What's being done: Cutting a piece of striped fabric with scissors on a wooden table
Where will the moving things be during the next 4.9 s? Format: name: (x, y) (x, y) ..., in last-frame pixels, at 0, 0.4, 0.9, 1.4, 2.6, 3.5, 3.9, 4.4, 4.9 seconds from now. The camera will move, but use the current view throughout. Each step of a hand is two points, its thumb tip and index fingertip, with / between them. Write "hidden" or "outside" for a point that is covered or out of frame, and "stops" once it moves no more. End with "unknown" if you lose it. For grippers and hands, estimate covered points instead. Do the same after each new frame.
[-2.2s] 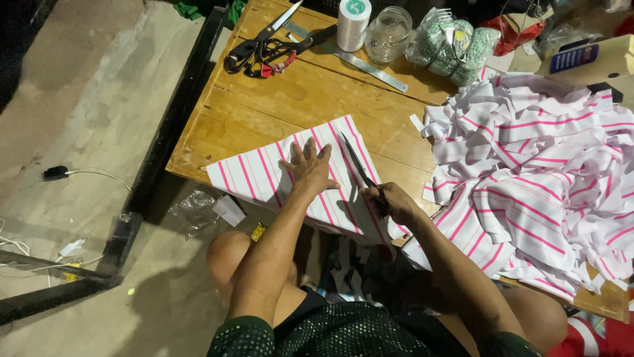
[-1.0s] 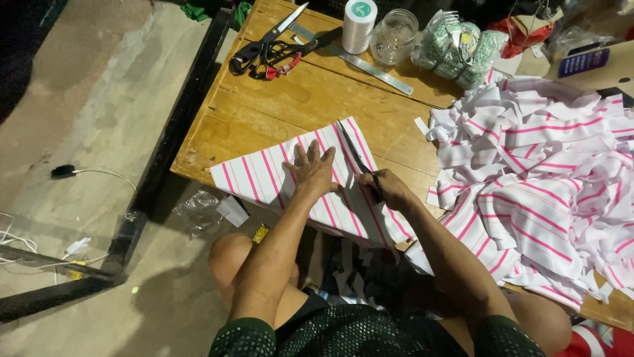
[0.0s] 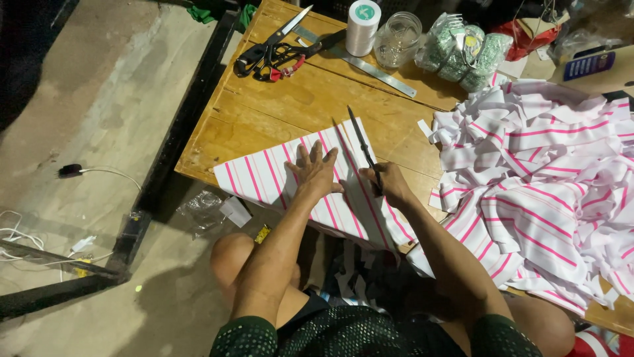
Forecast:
black fabric scissors: (369, 158) (353, 188) (332, 175) (330, 170) (375, 158) (401, 151) (408, 162) (429, 269) (418, 255)
pink-striped white fabric piece: (299, 181) (291, 180) (283, 170) (283, 170) (303, 170) (307, 145) (308, 142) stops
narrow pink-striped fabric strip: (381, 181) (381, 181) (374, 180) (437, 177) hidden hidden hidden hidden hidden
left hand: (341, 191)/(334, 151) (340, 181)/(325, 149) (379, 195)/(382, 173) (447, 150)/(444, 149) (331, 183)/(314, 132) (327, 130)/(313, 93) (357, 212)/(343, 178) (374, 202)/(348, 169) (373, 208)/(350, 174)
right hand: (359, 169)/(369, 183) (362, 216)/(364, 207) (346, 199)/(353, 199) (354, 195)/(362, 192) (380, 184)/(382, 181) (387, 172)/(402, 175) (393, 181)/(403, 187) (426, 291)/(443, 304) (411, 279)/(419, 290)

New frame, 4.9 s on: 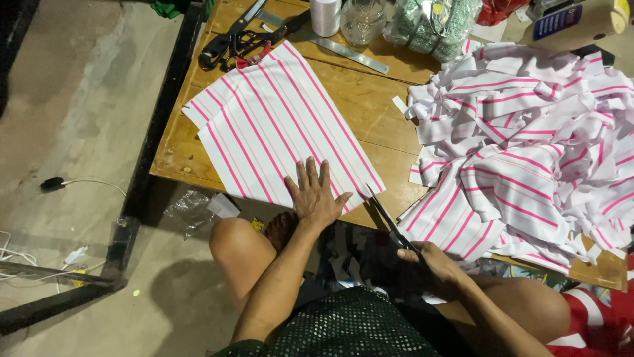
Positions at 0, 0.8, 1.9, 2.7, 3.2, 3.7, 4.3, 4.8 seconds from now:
black fabric scissors: (398, 235) (395, 234) (383, 217) (377, 211) (372, 206) (367, 195) (359, 182) (356, 175)
pink-striped white fabric piece: (282, 134) (282, 133) (282, 136) (282, 141) (284, 144) (281, 144) stops
left hand: (350, 193)/(324, 162) (352, 197)/(326, 164) (356, 204)/(330, 169) (358, 211)/(331, 175) (358, 214)/(332, 177) (355, 216)/(332, 177) (349, 221)/(333, 179) (352, 221)/(333, 179)
right hand: (391, 259)/(401, 269) (388, 256)/(397, 266) (381, 238)/(389, 248) (368, 232)/(381, 243) (362, 223)/(374, 234) (365, 213)/(372, 222) (357, 198)/(369, 208) (350, 191)/(362, 201)

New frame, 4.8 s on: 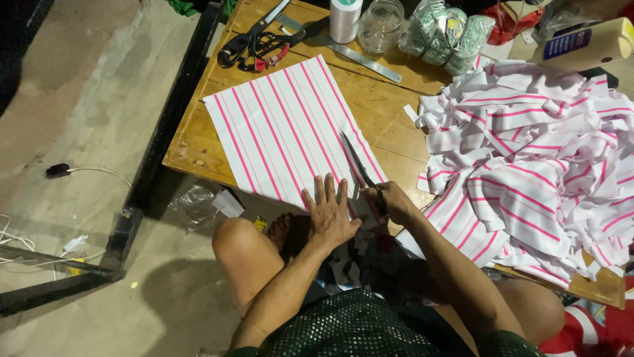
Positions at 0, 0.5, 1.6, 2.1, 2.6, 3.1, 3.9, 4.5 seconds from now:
black fabric scissors: (366, 178) (362, 170) (371, 199) (366, 194) (363, 184) (357, 173) (352, 167) (351, 159)
pink-striped white fabric piece: (290, 143) (291, 143) (298, 154) (297, 153) stops
left hand: (360, 223)/(344, 180) (363, 221)/(345, 180) (327, 174)/(319, 135) stops
right hand: (359, 193)/(370, 203) (355, 182)/(367, 192) (363, 221)/(376, 232) (360, 212)/(369, 227) (360, 202)/(365, 214) (352, 189)/(361, 200) (347, 182)/(357, 194) (344, 172)/(355, 185)

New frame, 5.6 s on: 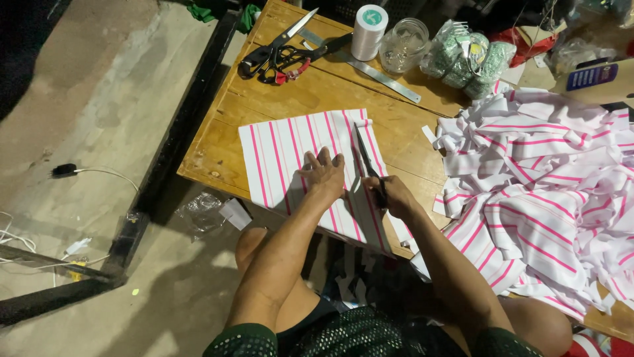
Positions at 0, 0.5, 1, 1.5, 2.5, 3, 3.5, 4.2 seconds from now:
black fabric scissors: (371, 169) (368, 159) (364, 158) (363, 156) (363, 149) (369, 138) (355, 184) (333, 167)
pink-striped white fabric piece: (311, 176) (310, 174) (311, 175) (310, 175) (308, 174) (306, 172) (296, 158) (284, 146)
narrow pink-striped fabric strip: hidden hidden hidden hidden (388, 188) (388, 188) (388, 188) (461, 170)
left hand: (343, 195)/(340, 157) (343, 197)/(340, 157) (340, 195)/(339, 158) (342, 197)/(339, 158) (345, 199)/(338, 157) (338, 189)/(336, 152) (339, 150)/(331, 125) (417, 146)/(418, 146)
right hand: (361, 181)/(369, 193) (358, 170)/(365, 182) (354, 170)/(363, 183) (355, 163)/(362, 182) (354, 159)/(362, 172) (359, 155)/(365, 165) (365, 207)/(369, 204) (355, 190)/(346, 195)

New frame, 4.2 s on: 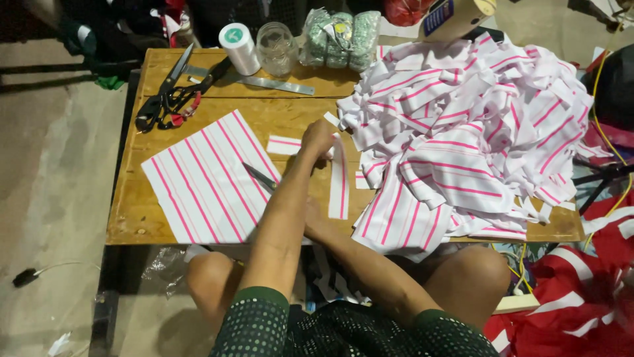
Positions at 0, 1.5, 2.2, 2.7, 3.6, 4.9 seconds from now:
black fabric scissors: (268, 184) (318, 178) (351, 249) (351, 262) (341, 253) (336, 247)
pink-striped white fabric piece: (213, 183) (241, 175) stops
left hand: (330, 139)/(333, 138) (239, 167)/(224, 129) (289, 199)/(269, 172) (297, 218)/(271, 199) (299, 222)/(273, 203) (305, 230)/(277, 208)
right hand: (297, 199)/(293, 206) (335, 204)/(334, 197) (354, 276)/(374, 276) (351, 281)/(367, 288) (335, 275)/(351, 283) (332, 271)/(347, 279)

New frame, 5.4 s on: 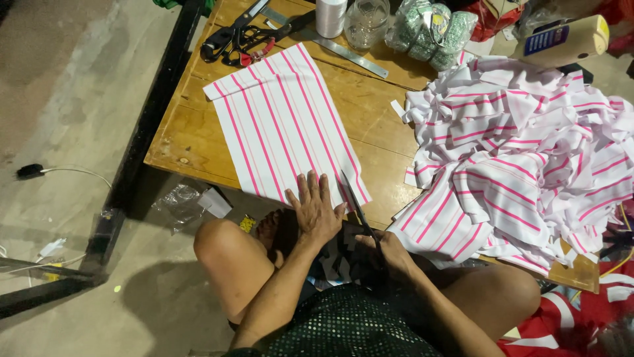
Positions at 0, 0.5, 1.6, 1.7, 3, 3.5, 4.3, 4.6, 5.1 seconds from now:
black fabric scissors: (364, 221) (360, 214) (356, 206) (354, 201) (344, 175) (341, 167) (337, 158) (335, 149) (331, 141)
left hand: (345, 206)/(323, 176) (349, 206)/(325, 178) (347, 217)/(327, 185) (343, 219)/(327, 185) (339, 228)/(327, 187) (342, 227)/(327, 202) (344, 225)/(330, 202) (343, 227)/(329, 196) (341, 229)/(330, 195)
right hand: (353, 239)/(364, 251) (342, 229)/(354, 242) (346, 224)/(353, 232) (334, 216)/(343, 227) (338, 190)/(345, 202) (332, 179)/(344, 192) (331, 171)/(340, 182) (329, 159)/(338, 171) (326, 152)/(334, 165)

